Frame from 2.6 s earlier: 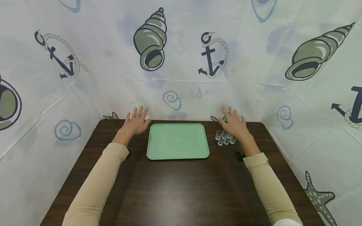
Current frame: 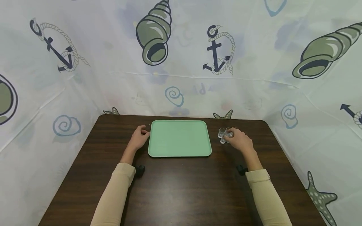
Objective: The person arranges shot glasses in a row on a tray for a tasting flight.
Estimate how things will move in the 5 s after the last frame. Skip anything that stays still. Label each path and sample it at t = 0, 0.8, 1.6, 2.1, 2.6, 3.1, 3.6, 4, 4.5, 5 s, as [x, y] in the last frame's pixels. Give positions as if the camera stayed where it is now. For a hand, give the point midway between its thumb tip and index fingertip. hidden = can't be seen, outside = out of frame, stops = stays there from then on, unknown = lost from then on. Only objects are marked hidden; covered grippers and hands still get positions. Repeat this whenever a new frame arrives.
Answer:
clear shot glass: [224, 139] [224, 139] [224, 139] [222, 140] [221, 138] [219, 136] [216, 134] [211, 134] [201, 133] [192, 132]
right hand: [221, 134] [220, 136] [219, 136] [219, 138] [219, 136] [216, 133] [212, 131] [207, 131] [195, 130] [186, 128]

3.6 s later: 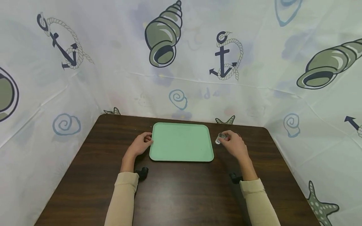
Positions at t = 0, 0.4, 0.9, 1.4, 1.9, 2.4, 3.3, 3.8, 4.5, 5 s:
clear shot glass: [219, 139] [214, 138] [204, 138] [195, 136] [184, 136] [175, 136] [164, 138] [162, 138] stops
right hand: [216, 136] [210, 135] [199, 135] [190, 132] [178, 133] [170, 134] [159, 135] [156, 135] [167, 133] [189, 129]

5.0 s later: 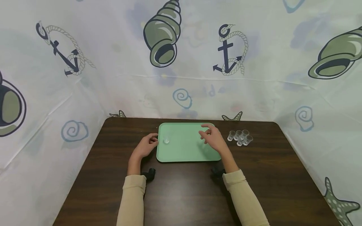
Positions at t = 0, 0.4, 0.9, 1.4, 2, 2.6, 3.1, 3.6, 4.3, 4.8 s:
clear shot glass: [231, 136] [231, 136] [231, 136] [231, 136] [231, 137] [230, 137] [228, 135] [224, 130] [213, 127] [201, 129]
right hand: [195, 128] [212, 128] [225, 129] [227, 131] [226, 132] [226, 133] [225, 131] [221, 126] [209, 124] [197, 124]

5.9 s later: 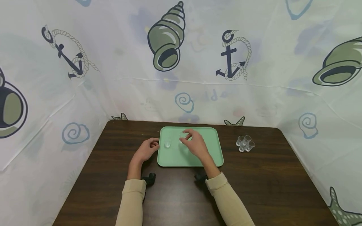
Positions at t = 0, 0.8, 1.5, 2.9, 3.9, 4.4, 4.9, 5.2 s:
right hand: [177, 135] [170, 140] [170, 140] [202, 135] [226, 136] [235, 137] [241, 140] [241, 141]

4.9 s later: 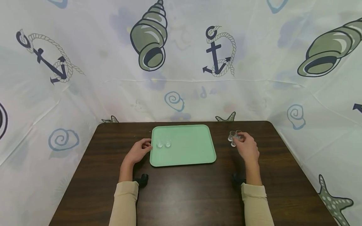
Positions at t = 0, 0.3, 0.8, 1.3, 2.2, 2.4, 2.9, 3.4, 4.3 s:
clear shot glass: [234, 143] [234, 143] [234, 143] [234, 142] [232, 143] [232, 143] [229, 143] [225, 142] [214, 138]
right hand: [231, 135] [231, 137] [230, 138] [230, 138] [228, 140] [228, 140] [226, 139] [223, 137] [210, 133]

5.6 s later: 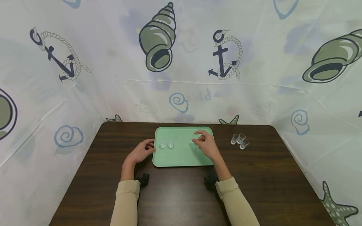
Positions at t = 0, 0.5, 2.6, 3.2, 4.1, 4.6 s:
clear shot glass: [193, 142] [185, 142] [179, 144] stops
right hand: [188, 136] [182, 137] [180, 143] [195, 137] [227, 131] [240, 136]

